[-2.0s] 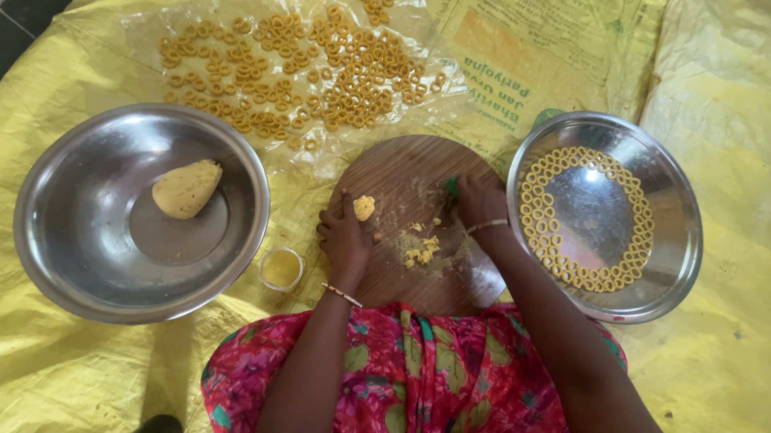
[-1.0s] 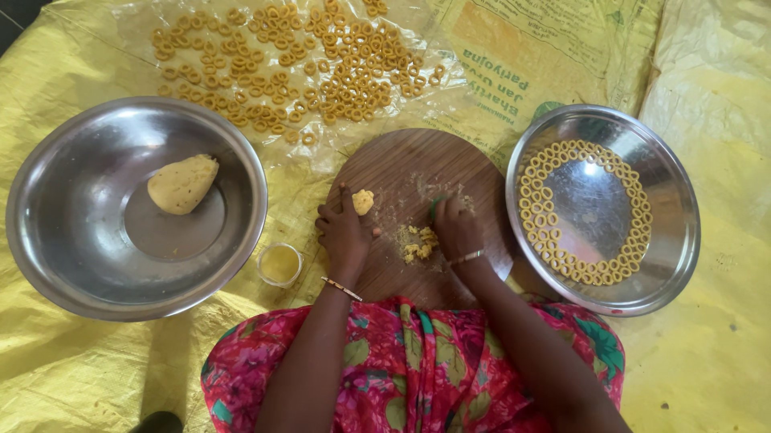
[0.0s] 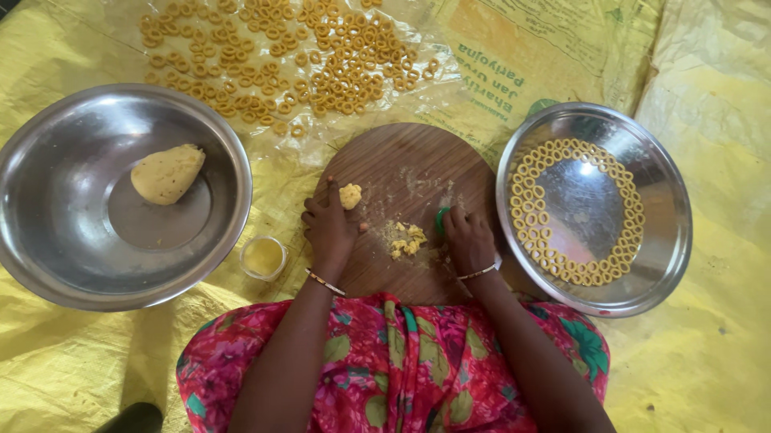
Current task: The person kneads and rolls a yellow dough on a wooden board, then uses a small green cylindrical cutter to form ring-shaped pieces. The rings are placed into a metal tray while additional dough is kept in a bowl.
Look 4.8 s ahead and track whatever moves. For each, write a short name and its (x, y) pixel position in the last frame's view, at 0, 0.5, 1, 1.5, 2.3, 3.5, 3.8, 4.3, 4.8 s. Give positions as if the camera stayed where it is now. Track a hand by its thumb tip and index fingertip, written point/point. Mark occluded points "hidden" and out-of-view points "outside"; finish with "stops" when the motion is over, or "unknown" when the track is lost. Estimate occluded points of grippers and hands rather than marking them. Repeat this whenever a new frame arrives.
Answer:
small green cylindrical cutter: (443, 218) (463, 214) (449, 223) (457, 228) (442, 243) (443, 219) (458, 208) (451, 210) (440, 224)
right hand: (454, 228)/(450, 217) (466, 227)/(467, 209) (459, 234)/(458, 222) (461, 240)/(462, 216) (446, 257)/(452, 237) (445, 236)/(451, 219) (463, 228)/(466, 215) (461, 225)/(462, 214) (442, 247)/(449, 223)

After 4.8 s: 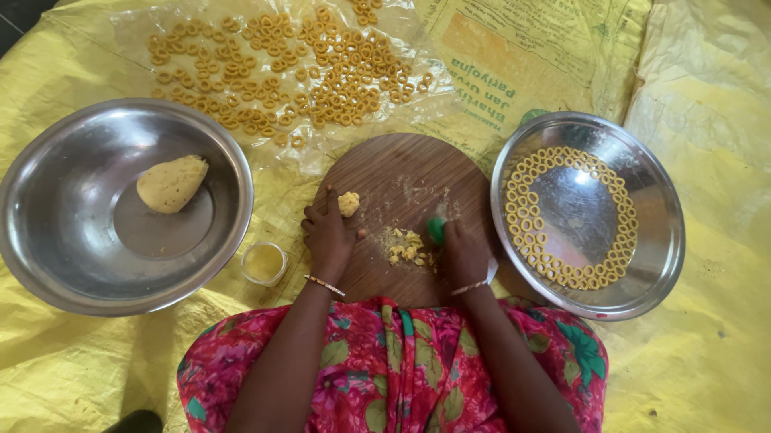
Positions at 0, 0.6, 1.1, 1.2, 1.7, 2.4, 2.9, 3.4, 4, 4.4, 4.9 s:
small green cylindrical cutter: (437, 230) (441, 222) (446, 238) (440, 226) (442, 235) (434, 239) (461, 219) (428, 258) (441, 250) (456, 231) (438, 249)
right hand: (440, 253)/(445, 229) (447, 244)/(449, 224) (453, 247)/(456, 238) (452, 238)/(453, 223) (456, 246)/(455, 234) (434, 247)/(439, 236) (466, 230)/(467, 214) (437, 275)/(438, 256) (447, 260)/(450, 247) (463, 244)/(465, 231) (445, 262)/(448, 250)

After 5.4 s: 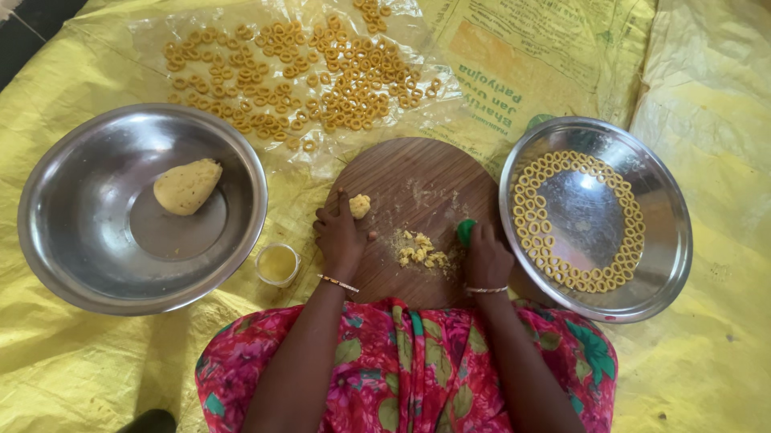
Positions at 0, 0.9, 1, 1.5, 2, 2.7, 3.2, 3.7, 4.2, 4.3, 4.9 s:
small green cylindrical cutter: (466, 232) (435, 254) (462, 240) (422, 239) (405, 248) (399, 243) (415, 253) (393, 239) (414, 270) (418, 276) (403, 245)
right hand: (474, 242)/(477, 230) (440, 271)/(444, 255) (462, 258)/(470, 244) (433, 240)/(432, 226) (419, 267)/(411, 243) (413, 248)/(400, 232) (423, 243)/(408, 225) (407, 241)/(399, 222) (426, 285)/(415, 270) (425, 273)/(414, 260) (407, 272)/(396, 251)

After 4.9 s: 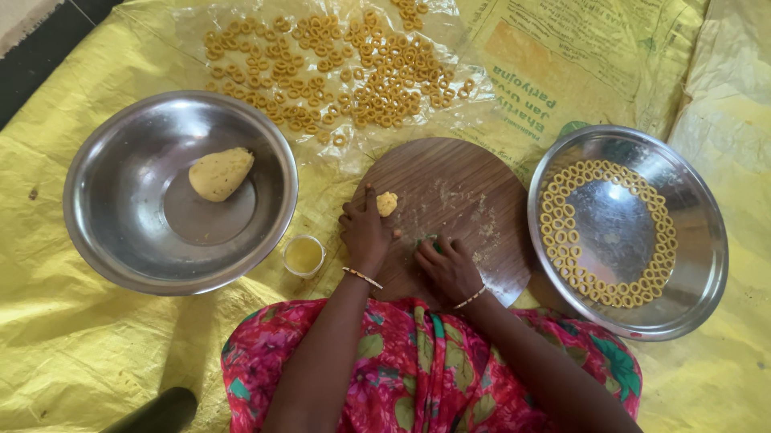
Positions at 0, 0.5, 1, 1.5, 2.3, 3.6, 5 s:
small green cylindrical cutter: (428, 244) (445, 257) (453, 237) (432, 255) (466, 252) (534, 294) (534, 294)
clump of yellow dough scraps: (451, 249) (449, 248) hidden hidden (463, 272) (468, 262) hidden
left hand: (396, 231)/(367, 186) (398, 235)/(367, 186) (396, 235)/(366, 187) (396, 231)/(366, 183) (396, 234)/(367, 186) (455, 235)/(466, 216) (417, 205)/(416, 193)
right hand: (430, 271)/(420, 250) (451, 283)/(442, 266) (452, 257)/(436, 237) (443, 262)/(429, 240) (465, 259)/(471, 237) (473, 281)/(485, 246) (410, 213)/(409, 185)

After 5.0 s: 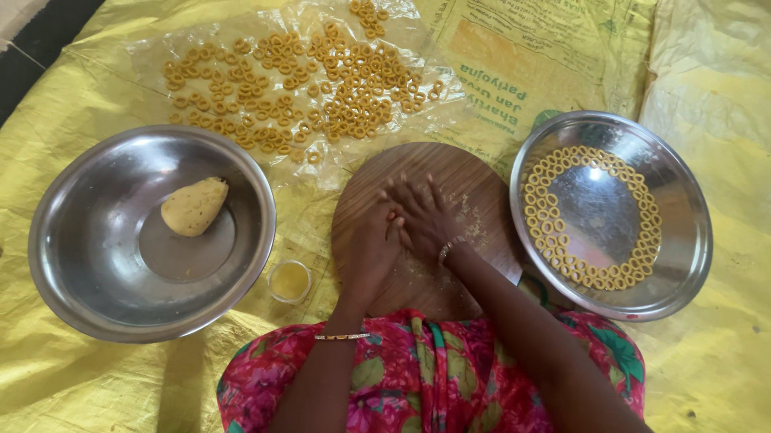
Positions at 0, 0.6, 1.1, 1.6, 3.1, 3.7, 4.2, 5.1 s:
clump of yellow dough scraps: hidden (438, 283) (412, 226) (431, 272) (440, 252) (425, 248) (430, 278) (449, 274)
left hand: (400, 220)/(398, 208) (387, 217)/(382, 207) (381, 214)/(378, 204) (377, 224)/(376, 212) (404, 213)/(398, 219) (392, 210)/(390, 207) (395, 206)/(392, 208) (475, 367)/(461, 367)
right hand: (396, 227)/(391, 198) (421, 318)/(417, 279) (372, 188)/(374, 154) (403, 308)/(393, 286) (436, 286)/(433, 251) (408, 287)/(403, 252) (419, 317)/(406, 284) (439, 295)/(428, 284)

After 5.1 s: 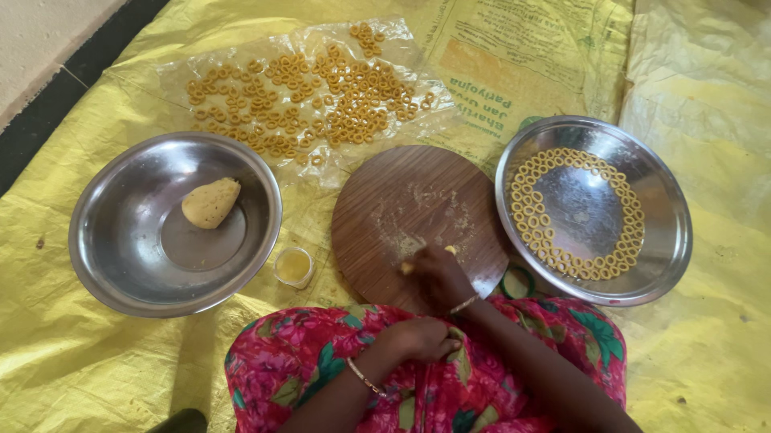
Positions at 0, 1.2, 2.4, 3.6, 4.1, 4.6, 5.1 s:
clump of yellow dough scraps: (429, 259) (441, 259) (422, 260) (424, 273) (404, 223) (410, 236) (416, 249)
left hand: (457, 347)/(445, 350) (463, 346)/(435, 356) (407, 279)/(394, 286) (351, 210)/(349, 212) (354, 208)/(351, 210) (349, 213)/(346, 212) (353, 218)/(350, 216)
right hand: (420, 279)/(410, 269) (434, 266)/(439, 233) (402, 234)/(402, 200) (386, 290)/(380, 265) (408, 247)/(409, 219) (370, 170)/(379, 143) (408, 287)/(401, 254)

